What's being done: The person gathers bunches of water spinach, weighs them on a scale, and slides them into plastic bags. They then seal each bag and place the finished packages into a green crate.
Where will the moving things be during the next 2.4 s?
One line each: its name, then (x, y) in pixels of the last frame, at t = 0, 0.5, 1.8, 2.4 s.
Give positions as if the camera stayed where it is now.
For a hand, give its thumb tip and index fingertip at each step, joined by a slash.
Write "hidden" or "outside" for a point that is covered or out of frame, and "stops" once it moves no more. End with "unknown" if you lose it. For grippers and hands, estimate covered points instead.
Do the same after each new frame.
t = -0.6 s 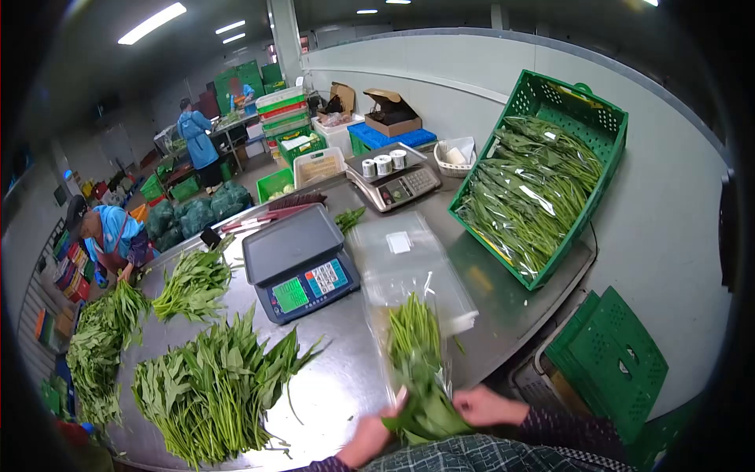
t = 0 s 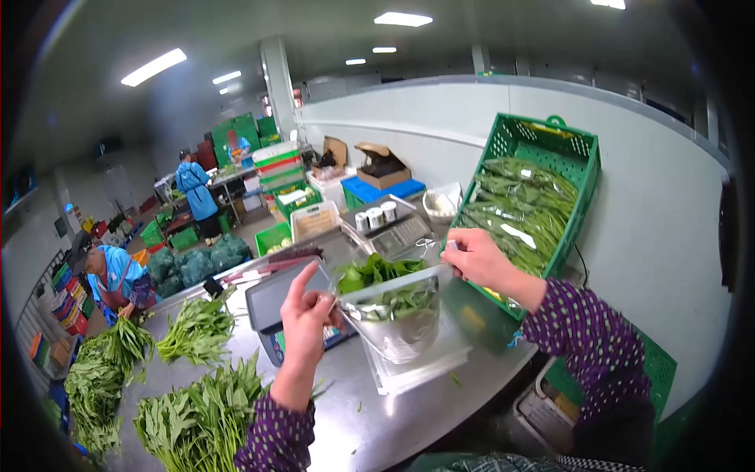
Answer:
clear plastic bag of water spinach: (392, 307) (403, 314) (425, 298) (421, 411)
left hand: (331, 299)/(316, 265) (400, 330)/(386, 313) (371, 273)/(366, 275) outside
right hand: (446, 251)/(455, 258) (418, 313)/(415, 293) (459, 264)/(462, 259) outside

